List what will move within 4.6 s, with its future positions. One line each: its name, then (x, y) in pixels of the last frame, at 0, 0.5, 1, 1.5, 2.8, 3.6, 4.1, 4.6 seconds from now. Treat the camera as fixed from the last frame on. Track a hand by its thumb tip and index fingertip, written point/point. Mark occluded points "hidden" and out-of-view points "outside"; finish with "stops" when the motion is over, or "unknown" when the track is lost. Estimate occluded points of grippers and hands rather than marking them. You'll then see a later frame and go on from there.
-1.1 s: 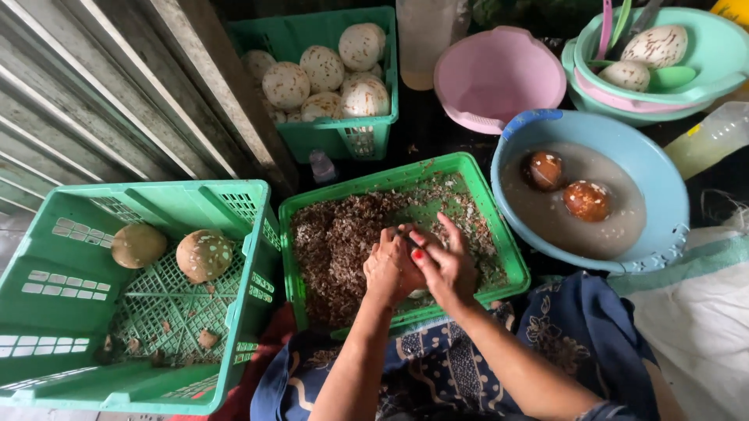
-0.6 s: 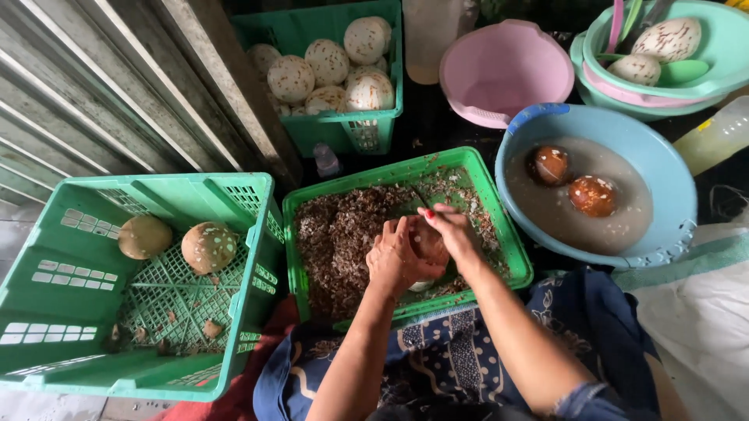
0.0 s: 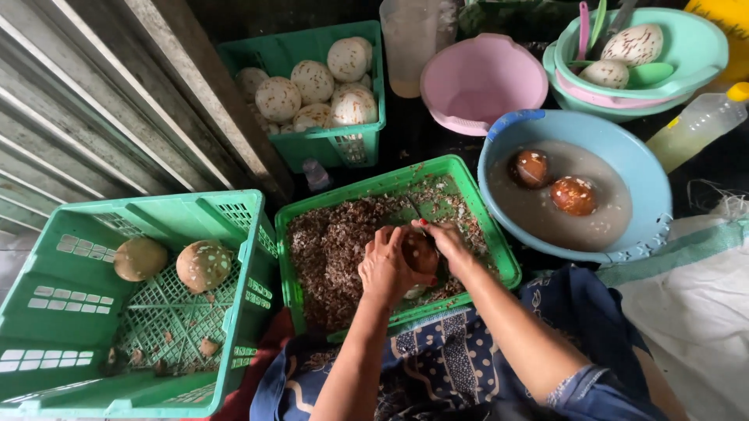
brown-skinned coconut: (417, 254) (410, 254) (402, 259) (418, 255) (403, 255) (411, 258) (404, 258) (415, 251)
dark metal peeler: (423, 223) (412, 232) (388, 247) (418, 220) (383, 240) (421, 224) (394, 230) (425, 224)
right hand: (419, 223)/(414, 225) (413, 248)/(410, 237) (403, 246)/(403, 234) (409, 228)/(404, 225) (397, 245)/(394, 241) (416, 223)/(411, 223) (401, 242)/(399, 233) (419, 224)/(420, 239)

